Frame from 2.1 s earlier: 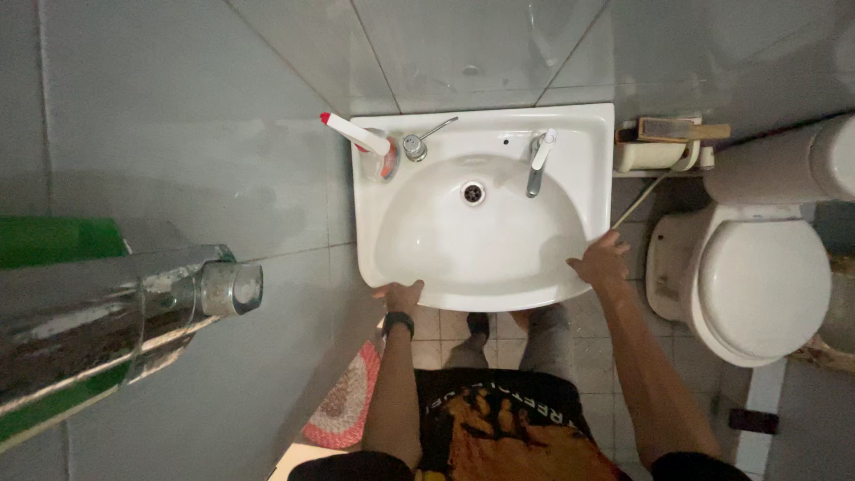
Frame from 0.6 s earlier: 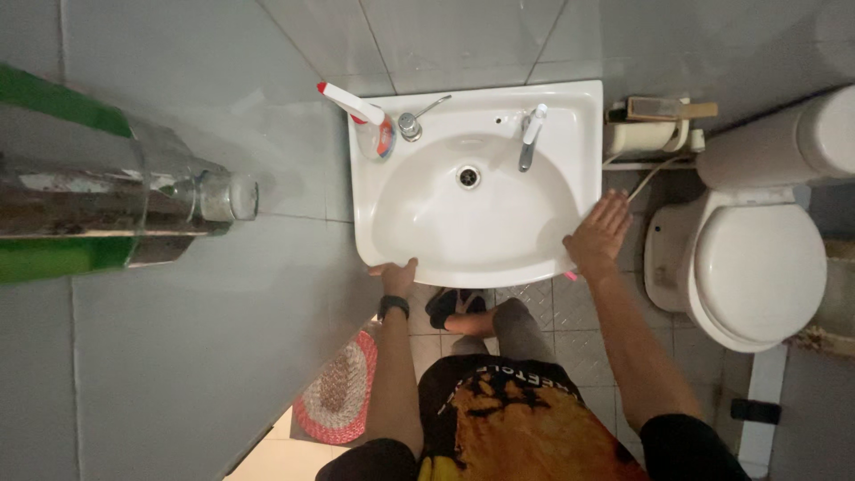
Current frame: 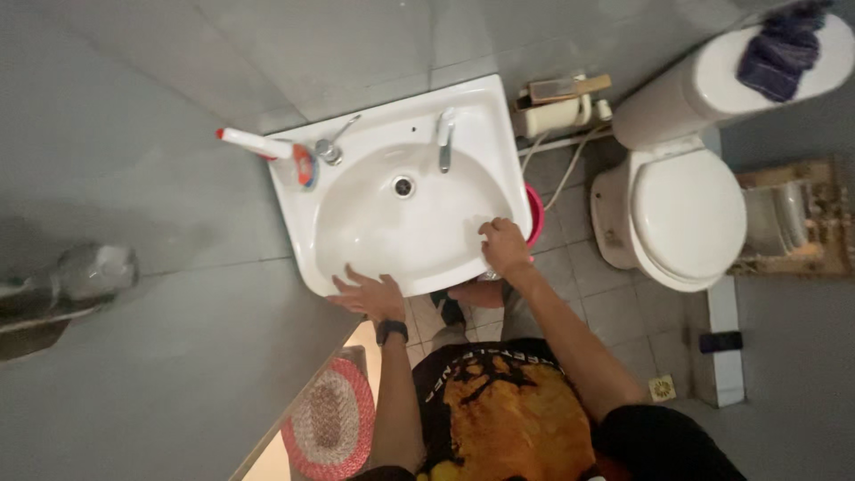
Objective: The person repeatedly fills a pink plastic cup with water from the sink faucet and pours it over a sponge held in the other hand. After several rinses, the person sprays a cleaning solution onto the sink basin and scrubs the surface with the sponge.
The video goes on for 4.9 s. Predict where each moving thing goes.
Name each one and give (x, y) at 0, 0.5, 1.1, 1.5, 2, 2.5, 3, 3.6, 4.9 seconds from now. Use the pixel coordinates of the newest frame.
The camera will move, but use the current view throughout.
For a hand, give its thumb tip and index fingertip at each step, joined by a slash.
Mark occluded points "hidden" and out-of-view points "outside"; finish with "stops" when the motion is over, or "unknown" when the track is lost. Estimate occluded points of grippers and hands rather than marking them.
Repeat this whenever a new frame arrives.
small wooden scrub brush: (553, 90) (553, 90) (564, 89) (562, 91) (564, 93) (563, 95) (501, 181) (486, 223) hidden
left hand: (384, 276)/(348, 272) (504, 196)/(503, 183) (545, 155)/(542, 145) (546, 154)/(538, 147) (544, 151)/(538, 148) (541, 146)/(534, 149) (493, 177)/(504, 173) (497, 224)/(493, 213) (515, 269)/(506, 265)
right hand: (486, 242)/(482, 232) (517, 184)/(516, 176) (568, 100)/(575, 71) (566, 96)/(569, 70) (567, 96)/(577, 71) (563, 84)/(582, 75) (509, 167)/(517, 151) (503, 218)/(497, 202) (536, 265)/(540, 250)

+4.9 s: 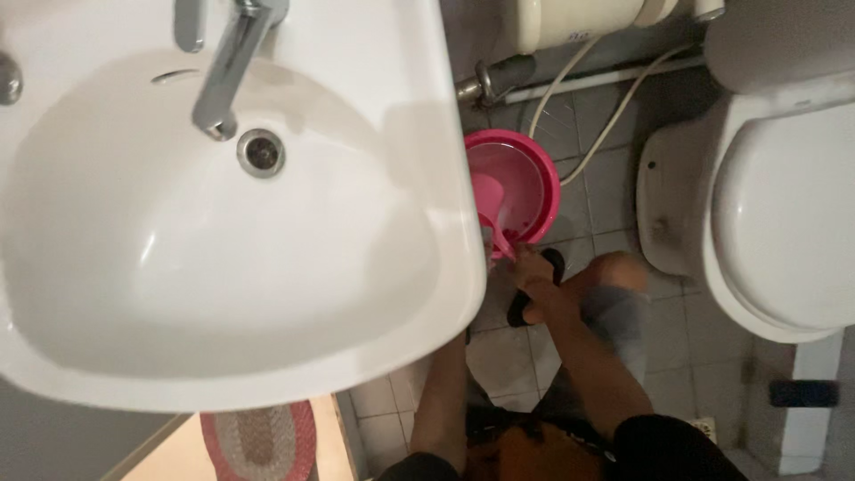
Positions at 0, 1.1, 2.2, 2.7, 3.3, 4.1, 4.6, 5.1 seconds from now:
small wooden scrub brush: hidden (479, 278) (238, 316) (273, 274) (276, 263) (318, 261) (309, 266) (314, 256)
pink plastic dipper cup with handle: (486, 200) (521, 172) (251, 231) (287, 198) (291, 186) (313, 196) (309, 199) (295, 191)
chrome faucet lever: (248, 20) (248, 20) (248, 20) (306, 26) (331, 31) (366, 47) stops
left hand: (473, 274)/(462, 263) (498, 296)/(482, 270) (276, 333)/(292, 314) (307, 285)/(314, 275) (311, 277)/(314, 265) (344, 274)/(336, 261) (335, 282)/(332, 258) (335, 275)/(288, 259)
right hand: (509, 263)/(517, 240) (498, 283)/(512, 272) (311, 318)/(346, 338) (215, 39)/(307, 22) (286, 44)/(295, 3) (340, 180)/(335, 187) (352, 196)/(347, 193) (352, 195)/(342, 189)

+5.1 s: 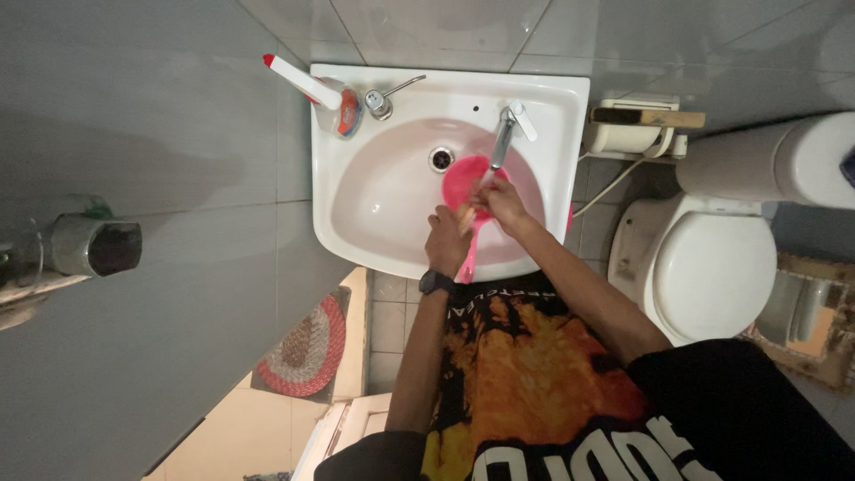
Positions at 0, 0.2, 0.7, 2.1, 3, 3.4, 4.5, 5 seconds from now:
small wooden scrub brush: (465, 216) (470, 199) (485, 177) (486, 177) (490, 183) (484, 172) (441, 209) (403, 230)
left hand: (474, 229)/(449, 214) (486, 206)/(462, 196) (495, 189)/(486, 171) (484, 169)/(481, 155) (479, 164)/(478, 161) (489, 168)/(483, 160) (451, 214)/(438, 209) (411, 226)/(400, 225)
right hand: (483, 190)/(476, 184) (482, 188)/(476, 188) (498, 176)/(486, 176) (489, 180)/(485, 169) (499, 172)/(487, 172) (496, 180)/(494, 169) (532, 126)/(523, 141) (512, 126)/(517, 152)

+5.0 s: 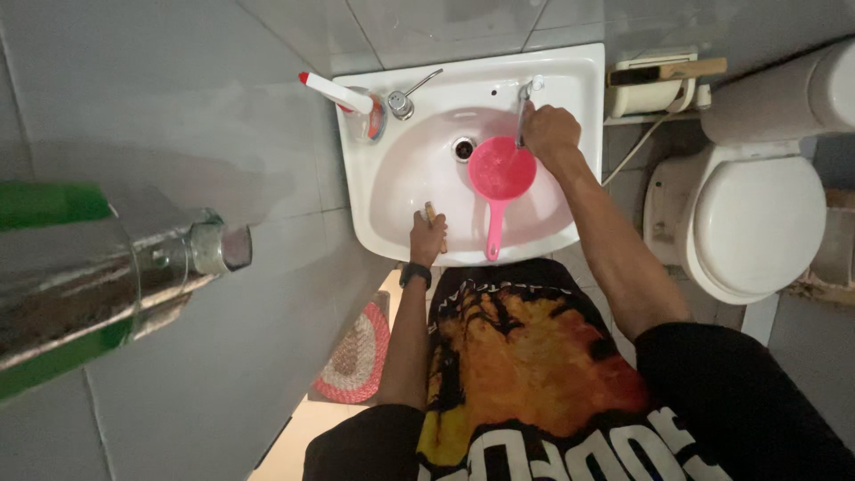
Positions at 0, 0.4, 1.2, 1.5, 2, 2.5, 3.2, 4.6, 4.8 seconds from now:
small wooden scrub brush: (434, 223) (467, 217) (476, 226) (473, 226) (478, 231) (443, 228) (450, 215) (520, 162) (532, 170)
pink plastic dipper cup with handle: (501, 168) (501, 168) (501, 168) (501, 168) (500, 167) (496, 182) (520, 198) (621, 65) (623, 56)
left hand: (441, 218)/(430, 219) (480, 219)/(468, 214) (490, 225)/(487, 223) (490, 229)/(482, 227) (492, 230)/(494, 223) (453, 226)/(451, 224) (469, 215)/(453, 213) (515, 171)/(516, 159) (533, 179)/(532, 159)
right hand: (529, 105)/(537, 131) (540, 120)/(523, 151) (513, 147)/(504, 141) (502, 146)/(488, 142) (498, 192)/(488, 203) (494, 214)/(501, 211) (527, 227)/(535, 226) (586, 112)/(585, 115) (595, 109)/(601, 108)

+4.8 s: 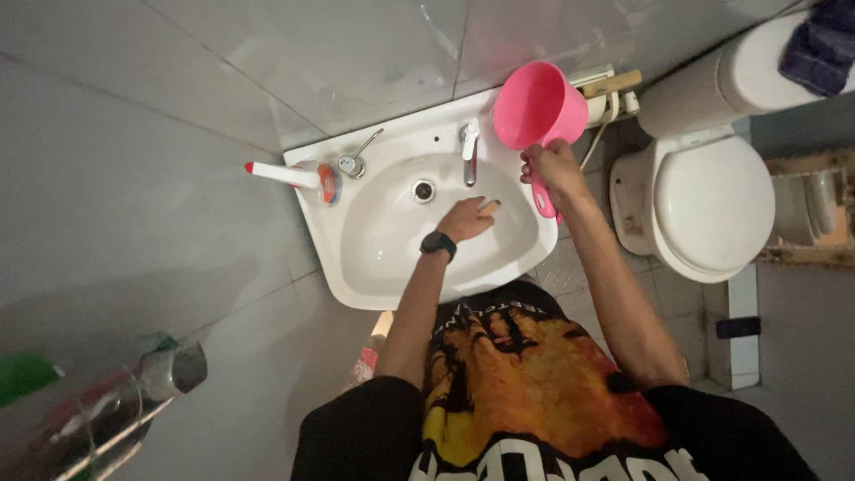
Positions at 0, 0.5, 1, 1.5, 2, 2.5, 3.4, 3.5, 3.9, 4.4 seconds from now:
small wooden scrub brush: (488, 210) (513, 192) (524, 204) (538, 217) (552, 245) (542, 281) (507, 329) (506, 332) (482, 336) (447, 349)
pink plastic dipper cup with handle: (538, 107) (557, 116) (565, 133) (585, 159) (588, 185) (592, 223) (559, 290) (552, 293) (517, 305) (459, 329)
left hand: (490, 218)/(486, 199) (506, 198)/(503, 150) (523, 200)/(520, 163) (524, 219)/(533, 180) (551, 244)/(549, 206) (529, 289)/(538, 248) (498, 332)/(499, 294) (495, 334)/(498, 295) (478, 337)/(467, 300) (436, 352)/(428, 318)
right hand: (530, 150)/(536, 147) (552, 155)/(556, 155) (568, 173)/(569, 167) (592, 199)/(594, 190) (598, 227)/(598, 212) (600, 263)/(601, 242) (560, 334)/(565, 314) (552, 339)/(559, 319) (526, 353)/(532, 329) (471, 378)/(478, 358)

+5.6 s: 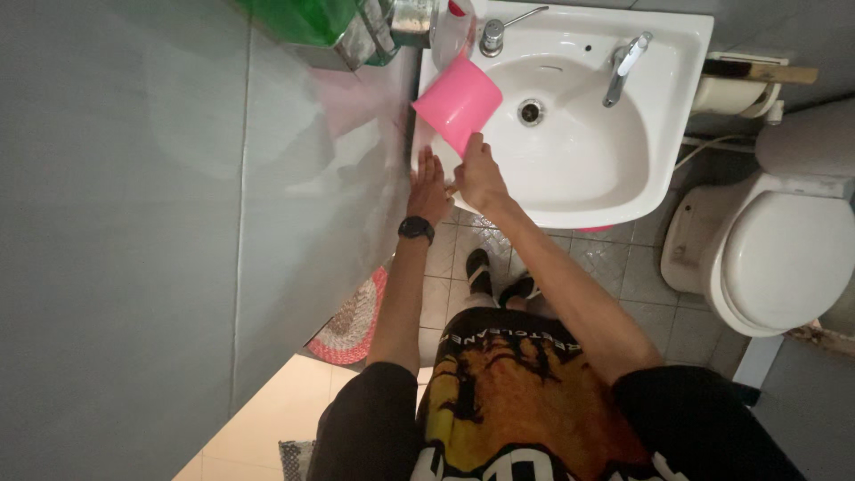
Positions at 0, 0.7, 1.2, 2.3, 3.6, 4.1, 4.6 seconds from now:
small wooden scrub brush: (449, 191) (457, 191) (457, 191) (570, 170) (564, 180) stops
pink plastic dipper cup with handle: (457, 103) (554, 152) (564, 139) (571, 129) (576, 137) stops
left hand: (451, 197)/(434, 157) (459, 196)/(450, 174) (461, 195)/(451, 183) (580, 182)/(560, 161) (577, 186)/(555, 168) stops
right hand: (461, 168)/(474, 145) (567, 173)/(561, 187) (582, 155)/(572, 174) (647, 71)/(646, 46) (591, 131)/(573, 129) (592, 133)/(579, 132) (593, 133)/(582, 124)

